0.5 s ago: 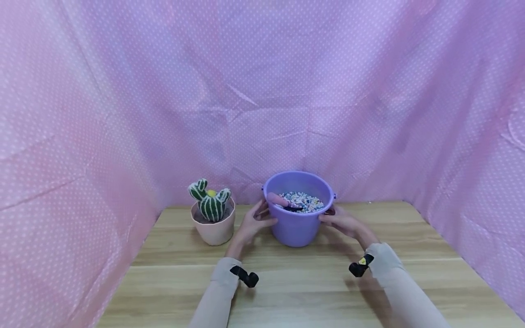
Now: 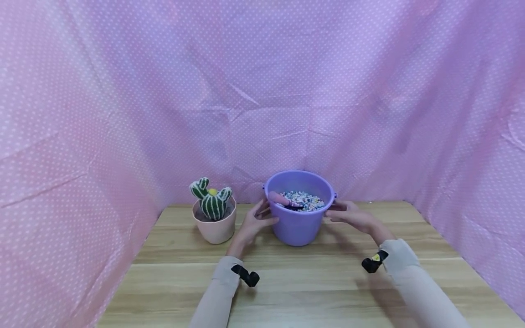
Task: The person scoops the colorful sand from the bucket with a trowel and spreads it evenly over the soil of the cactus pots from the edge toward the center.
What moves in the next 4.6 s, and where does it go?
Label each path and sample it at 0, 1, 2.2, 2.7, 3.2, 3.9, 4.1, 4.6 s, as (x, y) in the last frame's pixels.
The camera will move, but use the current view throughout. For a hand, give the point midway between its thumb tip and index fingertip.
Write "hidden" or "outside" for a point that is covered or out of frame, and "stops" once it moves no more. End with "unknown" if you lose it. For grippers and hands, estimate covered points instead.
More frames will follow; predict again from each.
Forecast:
purple trowel with pink handle: (288, 203) (288, 203) (307, 177) (312, 177) (322, 168) (327, 169) (322, 174) (320, 181)
left hand: (270, 209) (267, 192) stops
right hand: (326, 210) (276, 196) (319, 158) (322, 168) (334, 157) (334, 154) (325, 160) (325, 166)

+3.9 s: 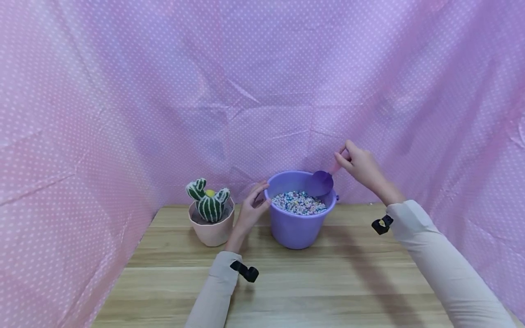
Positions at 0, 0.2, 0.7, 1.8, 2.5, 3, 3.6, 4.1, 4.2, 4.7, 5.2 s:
purple trowel with pink handle: (331, 174) (325, 179) (322, 185) (319, 189) stops
right hand: (337, 156) (328, 162) (327, 168) (327, 171) (327, 171) (330, 175) (333, 178) stops

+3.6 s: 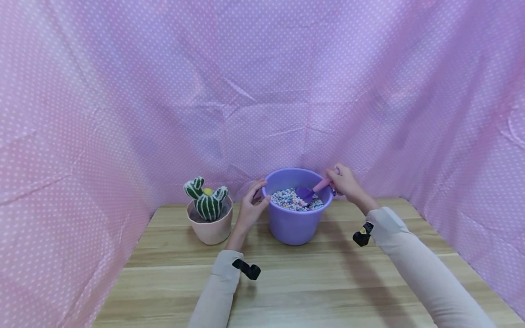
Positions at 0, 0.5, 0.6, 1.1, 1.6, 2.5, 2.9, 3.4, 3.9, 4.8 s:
purple trowel with pink handle: (313, 190) (313, 190) (313, 191) (313, 190) (314, 189) (314, 189) (319, 186) (324, 186) (313, 178) (266, 189)
left hand: (266, 190) (266, 191) (266, 191) (266, 191) (266, 191) (266, 191) (266, 191) (265, 189) (230, 189) (191, 210)
right hand: (329, 175) (329, 176) (329, 176) (329, 176) (332, 176) (334, 178) (339, 177) (342, 176) (333, 168) (286, 173)

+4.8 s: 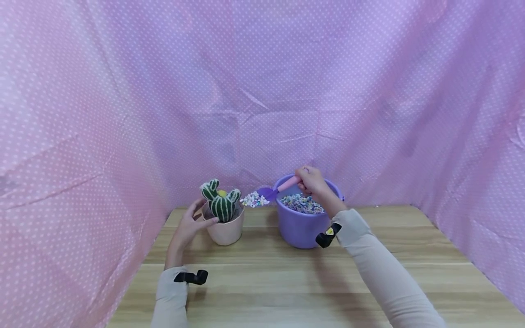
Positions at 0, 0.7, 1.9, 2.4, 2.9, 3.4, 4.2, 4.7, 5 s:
purple trowel with pink handle: (277, 190) (272, 192) (265, 195) (261, 197) stops
right hand: (296, 176) (288, 177) (280, 180) (276, 180) stops

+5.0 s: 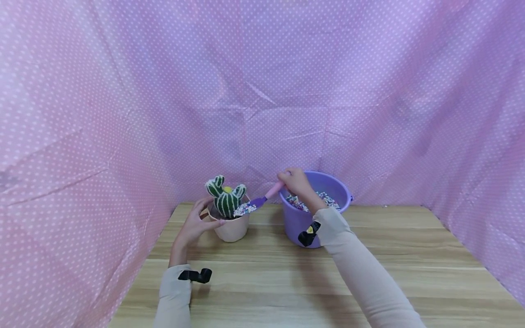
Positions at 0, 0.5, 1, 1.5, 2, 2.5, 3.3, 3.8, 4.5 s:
right hand: (280, 180) (278, 180) (277, 180) (273, 182) (271, 185) (268, 186) (266, 185) (267, 186) (270, 184)

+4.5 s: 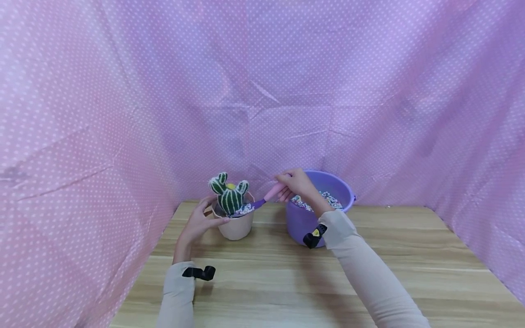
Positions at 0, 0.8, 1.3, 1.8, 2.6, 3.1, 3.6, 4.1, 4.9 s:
purple trowel with pink handle: (264, 200) (268, 197) (268, 195) (267, 195) (269, 194) (268, 194) (269, 194) (269, 192) (268, 190)
right hand: (274, 182) (276, 179) (276, 178) (275, 178) (277, 178) (277, 177) (277, 176) (277, 175) (276, 172)

